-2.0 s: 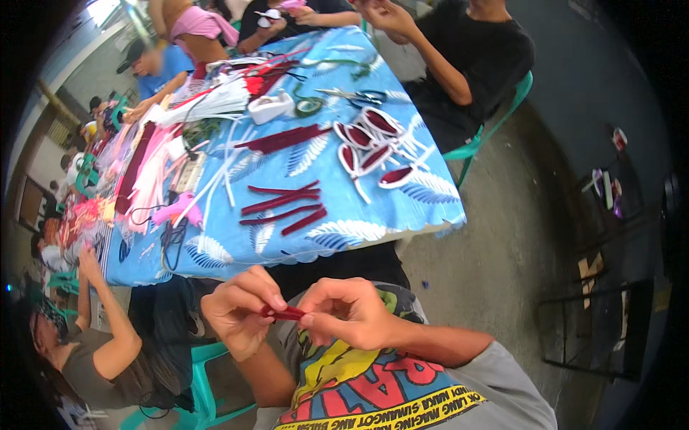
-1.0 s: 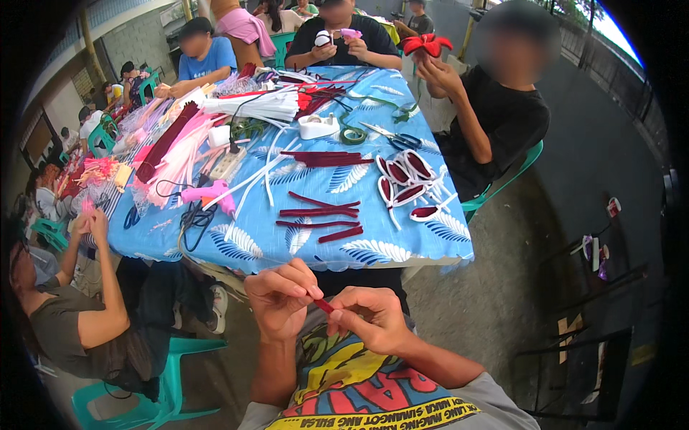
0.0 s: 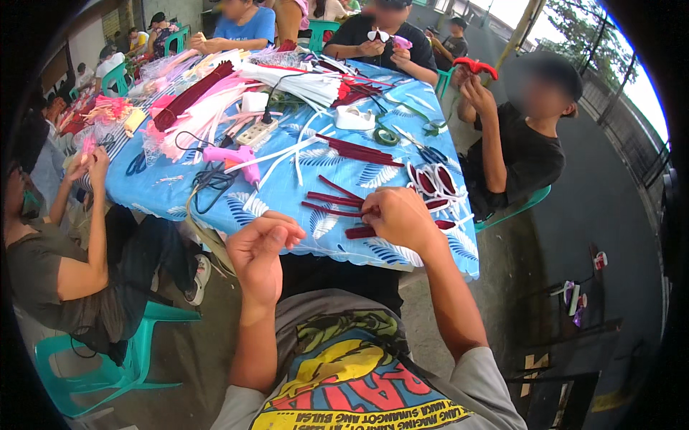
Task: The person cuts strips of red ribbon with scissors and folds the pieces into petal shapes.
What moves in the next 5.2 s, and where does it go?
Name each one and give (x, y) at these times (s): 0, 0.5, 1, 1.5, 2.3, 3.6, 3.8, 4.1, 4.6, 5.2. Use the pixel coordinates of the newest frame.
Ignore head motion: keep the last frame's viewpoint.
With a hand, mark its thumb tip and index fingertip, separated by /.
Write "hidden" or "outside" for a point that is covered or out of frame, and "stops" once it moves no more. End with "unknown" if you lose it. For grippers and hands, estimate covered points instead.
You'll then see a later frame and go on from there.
dark red pipe cleaner: (335, 212) (357, 242) (359, 274) (352, 248) (342, 261) (380, 229) (379, 229) (375, 230) (383, 222) (383, 222)
dark red pipe cleaner: (335, 201) (335, 201) (335, 201) (335, 201) (335, 201) (335, 201) (350, 201) (354, 200) (362, 183) (362, 207)
left hand: (279, 230)/(292, 229) (336, 251)/(344, 240) (349, 283)/(352, 282) (337, 244)/(344, 245) (331, 258)/(335, 254) (332, 199)/(336, 193) (332, 198)/(333, 194) (339, 199)/(339, 196) (346, 184)/(346, 181) (335, 198)/(338, 198)
right hand: (372, 214)/(373, 213) (380, 243)/(385, 238) (380, 253)/(379, 245) (361, 271)/(357, 265) (349, 278)/(344, 273) (398, 231)/(397, 222) (394, 230)/(394, 218) (390, 228)/(386, 220) (408, 210)/(406, 193) (390, 220)/(393, 217)

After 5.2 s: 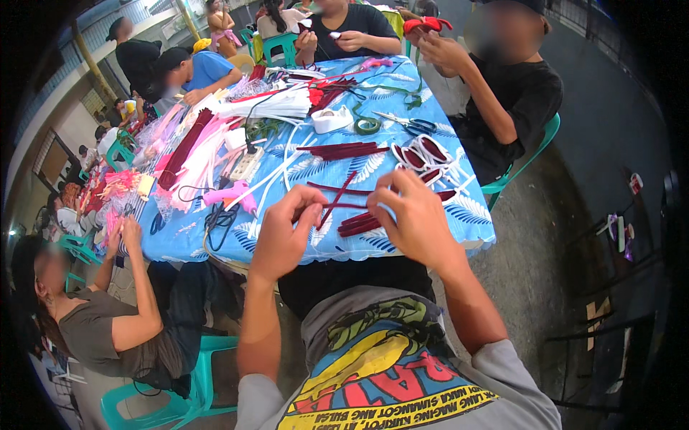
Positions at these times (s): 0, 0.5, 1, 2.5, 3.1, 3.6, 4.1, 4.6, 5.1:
dark red pipe cleaner: (344, 205) (352, 258) (343, 251) (330, 293) (349, 280) (405, 202) (394, 200) (388, 206) (388, 206)
dark red pipe cleaner: (337, 200) (337, 200) (337, 200) (337, 200) (337, 200) (337, 200) (358, 184) (338, 204) (350, 254)
left hand: (316, 205)/(320, 204) (333, 285)/(343, 274) (324, 256)/(332, 253) (320, 298)/(303, 280) (332, 259)/(328, 245) (352, 207)/(346, 205) (346, 209)/(344, 201) (316, 215)/(314, 211) (331, 259)/(332, 256)
right hand: (377, 209)/(378, 205) (370, 262)/(374, 262) (356, 274)/(352, 277) (345, 298)/(341, 300) (370, 291)/(368, 289) (427, 217)/(430, 218) (415, 210)/(421, 215) (406, 205)/(406, 192) (366, 268)/(363, 261)

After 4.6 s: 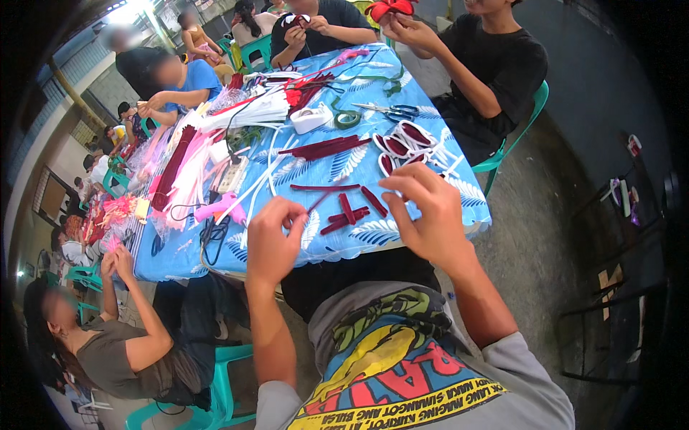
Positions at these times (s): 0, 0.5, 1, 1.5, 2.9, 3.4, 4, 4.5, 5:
dark red pipe cleaner: (310, 209) (328, 256) (326, 255) (320, 287) (372, 205) stops
dark red pipe cleaner: (325, 188) (325, 188) (325, 188) (325, 188) (325, 182) (329, 231) (332, 259) (337, 263) (339, 265)
left hand: (302, 218)/(300, 215) (319, 262)/(319, 259) (320, 258)/(316, 256) (324, 293)/(322, 289) (313, 183)/(313, 180) (310, 243)/(310, 238) (316, 262)/(317, 252) (323, 265)/(325, 256) (336, 269)/(333, 263)
right hand: (389, 197)/(387, 184) (357, 267)/(353, 260) (349, 272)/(345, 275) (339, 297)/(338, 308) (391, 204)/(390, 193) (363, 229)/(357, 221) (351, 272)/(347, 270) (350, 278)/(343, 278) (356, 272)/(347, 265)

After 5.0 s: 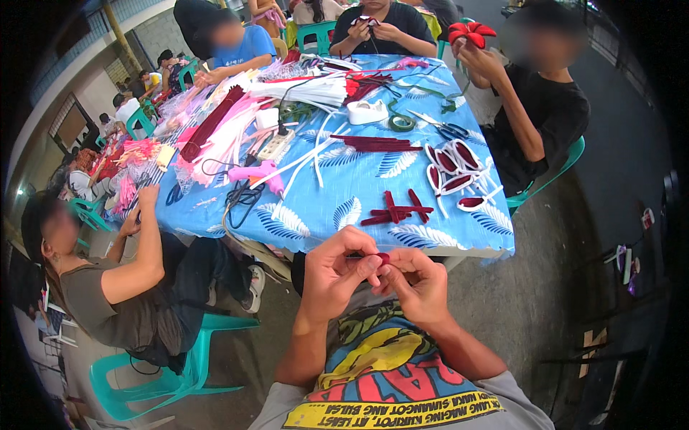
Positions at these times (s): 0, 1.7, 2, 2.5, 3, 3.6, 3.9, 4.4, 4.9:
dark red pipe cleaner: (415, 210) (415, 210) (415, 210) (415, 210) (415, 210) (415, 210) (415, 210) (415, 210) (402, 202)
dark red pipe cleaner: (375, 258) (343, 299) (343, 298) (353, 296) (316, 217) (368, 194) (367, 193) (367, 200) (364, 199)
left hand: (377, 260)/(374, 254) (324, 305)/(310, 289) (334, 307)/(333, 279) (334, 279)/(335, 278) (276, 190)/(284, 188) (351, 190)/(350, 180) (358, 198)/(360, 188) (355, 193)/(361, 182) (313, 152)/(312, 149)
right hand: (387, 268)/(380, 260) (356, 305)/(354, 310) (358, 306)/(356, 310) (366, 306)/(367, 306) (363, 405)/(379, 399) (455, 214)/(457, 206) (408, 205)/(406, 198) (423, 193)/(415, 183) (418, 195)/(413, 187)

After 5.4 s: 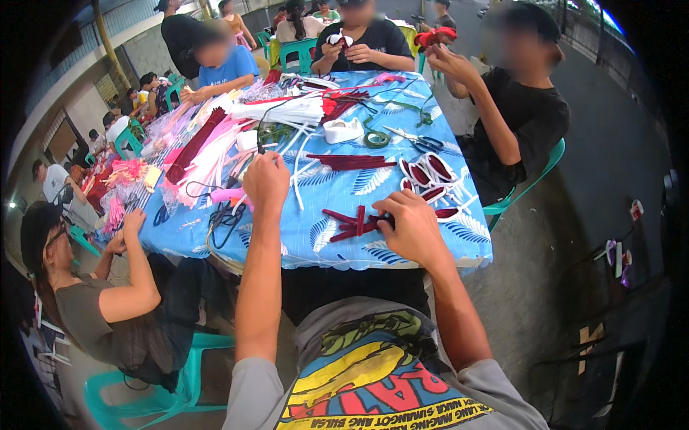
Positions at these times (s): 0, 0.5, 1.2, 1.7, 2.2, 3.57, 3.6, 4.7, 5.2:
dark red pipe cleaner: (379, 219) (392, 201) (383, 213) stops
white pipe cleaner: (282, 154) (301, 168) (314, 239) (274, 243) (267, 245) (280, 279) (281, 278) (298, 294) (308, 278)
left hand: (278, 157)/(275, 156) (298, 193)/(303, 186) (304, 244)/(312, 246) (275, 244)/(283, 241) (268, 246)/(275, 244) (242, 257)/(256, 263) (245, 257)/(260, 264) (269, 282)/(259, 271) (288, 264)/(284, 254)
right hand: (386, 221)/(381, 212) (390, 209)/(389, 201) (387, 255)/(380, 245) (326, 296)/(328, 303) (324, 303)/(320, 305) (327, 298)/(324, 296) (328, 298)/(325, 296) (338, 311)/(336, 316) (344, 301)/(341, 306)

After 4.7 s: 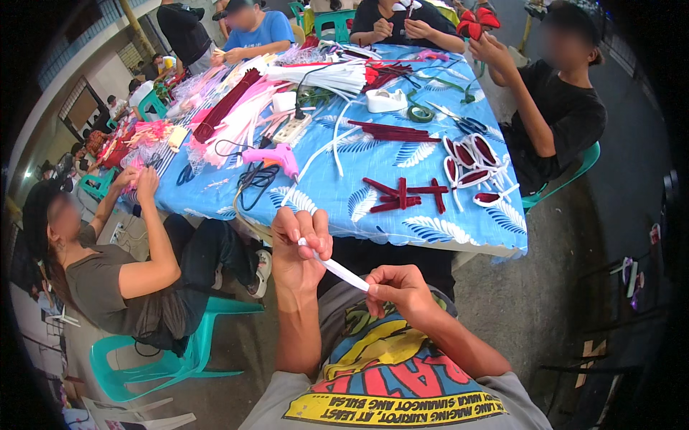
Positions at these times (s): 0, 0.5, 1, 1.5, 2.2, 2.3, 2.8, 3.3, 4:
dark red pipe cleaner: (403, 193) (403, 193) (402, 187) (414, 183) (388, 248) (386, 246) (383, 250) (390, 223) (410, 229)
white pipe cleaner: (332, 266) (344, 249) (337, 250) (361, 235) (376, 226) (375, 226) (381, 236) (391, 239) (403, 248)
left hand: (305, 251)/(293, 237) (327, 232)/(323, 221) (328, 222)/(329, 215) (355, 219)/(357, 210) (369, 230)/(370, 224) (368, 230)/(369, 225) (372, 234)/(374, 227) (382, 245)/(382, 212) (396, 254)/(390, 251)
right hand: (369, 287)/(366, 292) (376, 276)/(372, 281) (407, 193)/(415, 184) (419, 192)/(419, 187) (387, 265)/(399, 257) (386, 266)/(396, 256) (385, 262)/(390, 253) (402, 234)/(405, 235) (408, 230)/(405, 233)

